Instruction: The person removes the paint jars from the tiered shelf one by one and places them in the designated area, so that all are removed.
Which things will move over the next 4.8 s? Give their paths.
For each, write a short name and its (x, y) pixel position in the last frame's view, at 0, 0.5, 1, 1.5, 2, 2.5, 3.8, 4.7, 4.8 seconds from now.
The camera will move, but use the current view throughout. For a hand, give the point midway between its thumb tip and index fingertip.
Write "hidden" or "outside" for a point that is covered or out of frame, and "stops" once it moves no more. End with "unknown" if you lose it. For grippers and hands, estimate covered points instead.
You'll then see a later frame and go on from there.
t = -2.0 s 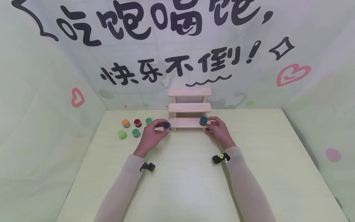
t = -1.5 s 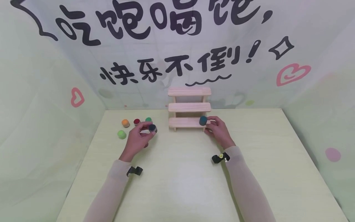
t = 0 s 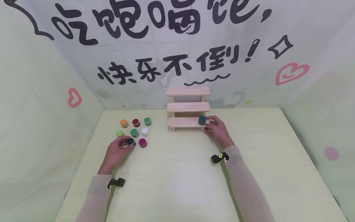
left hand: (131, 142) (131, 142) (128, 137) (132, 132) (140, 130) (149, 128) (183, 122) (201, 118) (202, 118)

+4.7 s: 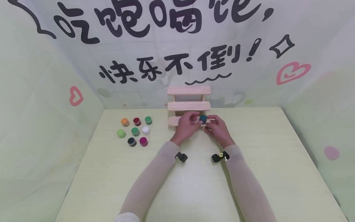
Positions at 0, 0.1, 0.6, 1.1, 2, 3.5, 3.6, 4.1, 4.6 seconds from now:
dark teal paint jar: (203, 120) (203, 120) (203, 119) (202, 120) (195, 123) (167, 126) (165, 126) (155, 127) (143, 130)
left hand: (202, 118) (203, 117) (206, 117) (205, 119) (198, 123) (170, 126) (167, 126) (156, 127) (144, 129)

